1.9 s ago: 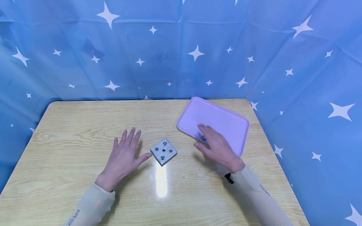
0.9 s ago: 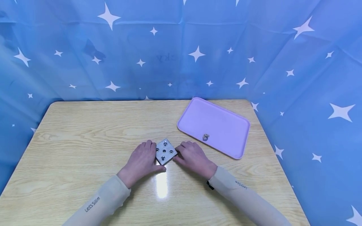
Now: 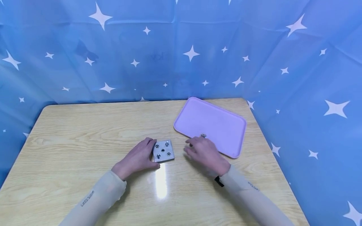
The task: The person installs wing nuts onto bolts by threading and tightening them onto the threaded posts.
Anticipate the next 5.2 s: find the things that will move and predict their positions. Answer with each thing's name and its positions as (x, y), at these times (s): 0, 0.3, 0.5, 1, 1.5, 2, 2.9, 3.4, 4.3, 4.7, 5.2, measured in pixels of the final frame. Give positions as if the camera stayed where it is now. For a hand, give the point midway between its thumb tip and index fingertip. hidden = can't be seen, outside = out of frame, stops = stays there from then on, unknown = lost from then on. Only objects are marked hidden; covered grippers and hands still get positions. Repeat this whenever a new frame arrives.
metal wing nut: (203, 135) hidden hidden hidden hidden (198, 137) (175, 142) (170, 142) stops
right hand: (190, 146) (205, 135) (208, 135) (208, 137) (207, 137) (202, 138) (178, 144) stops

